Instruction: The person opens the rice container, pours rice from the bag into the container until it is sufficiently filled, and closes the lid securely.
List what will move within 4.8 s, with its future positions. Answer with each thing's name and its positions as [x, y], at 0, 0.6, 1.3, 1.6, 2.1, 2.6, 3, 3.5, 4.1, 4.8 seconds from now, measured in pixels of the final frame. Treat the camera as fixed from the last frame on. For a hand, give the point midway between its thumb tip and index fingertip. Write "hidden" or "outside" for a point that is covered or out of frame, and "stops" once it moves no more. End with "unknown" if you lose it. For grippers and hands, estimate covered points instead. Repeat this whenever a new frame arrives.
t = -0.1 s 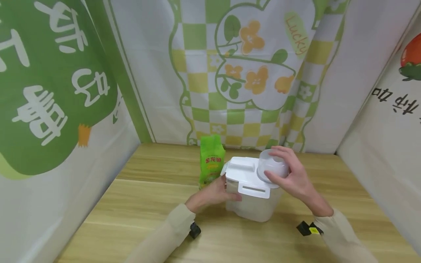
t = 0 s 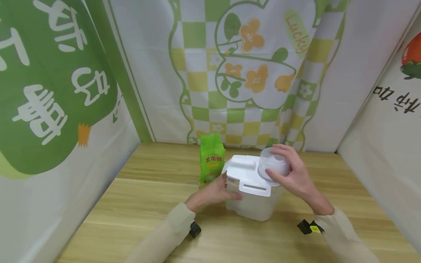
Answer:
white container lid with measuring cup: [255, 172] [266, 164] [288, 158] [293, 159] [299, 162] [301, 167] [300, 171] stops
left hand: [236, 182] [230, 179] [228, 180] [228, 181] [227, 181] [228, 180] [228, 180] [228, 180] [226, 180] [216, 182]
right hand: [262, 162] [275, 155] [297, 148] [300, 148] [303, 152] [303, 157] [301, 161] [300, 167] [300, 166] [294, 164]

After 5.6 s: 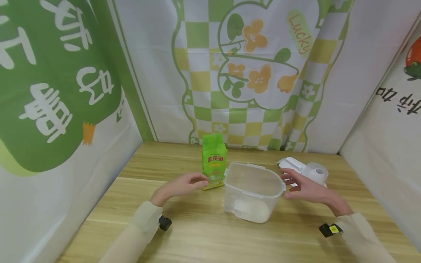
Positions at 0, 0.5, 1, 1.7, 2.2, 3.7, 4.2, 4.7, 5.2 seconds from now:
green rice bag: [214, 160] [214, 160] [214, 161] [214, 161] [214, 159] [216, 154] [208, 149] [210, 153] [213, 155]
left hand: [203, 182] [196, 171] [203, 163] [210, 171] [210, 174] [210, 164] [202, 156] [204, 162] [204, 165]
right hand: [274, 180] [269, 185] [262, 184] [260, 188] stops

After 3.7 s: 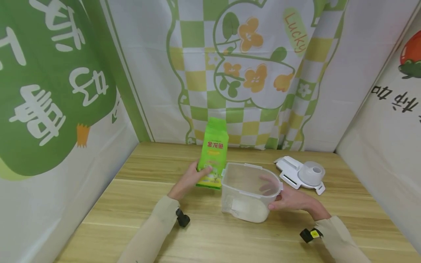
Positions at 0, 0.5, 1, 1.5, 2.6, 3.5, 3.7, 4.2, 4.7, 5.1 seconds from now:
green rice bag: [213, 154] [204, 150] [207, 153] [209, 155] [223, 149] [228, 156] [229, 157] [230, 161] stops
left hand: [207, 164] [199, 156] [201, 162] [201, 165] [209, 154] [211, 161] [213, 161] [215, 163] [217, 162] [217, 160]

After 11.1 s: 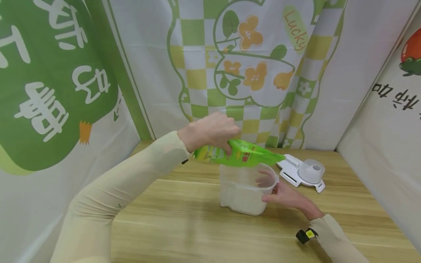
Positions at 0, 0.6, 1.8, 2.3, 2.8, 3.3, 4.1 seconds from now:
left hand: [223, 151] [224, 149] [228, 152] [226, 151] [221, 151] [222, 142] [229, 139]

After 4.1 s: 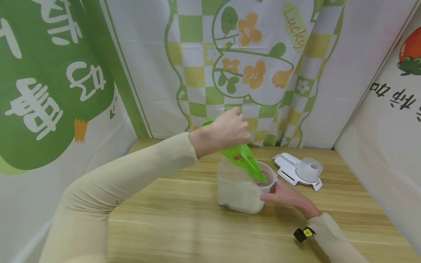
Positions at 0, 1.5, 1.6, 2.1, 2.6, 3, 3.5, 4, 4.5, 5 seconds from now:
green rice bag: [237, 152] [230, 148] [230, 148] [231, 158] [223, 154] [214, 148] [196, 146] [187, 163] [186, 173] [185, 175]
left hand: [228, 138] [214, 140] [213, 141] [213, 149] [205, 147] [195, 144] [176, 144] [169, 160] [168, 169] [166, 171]

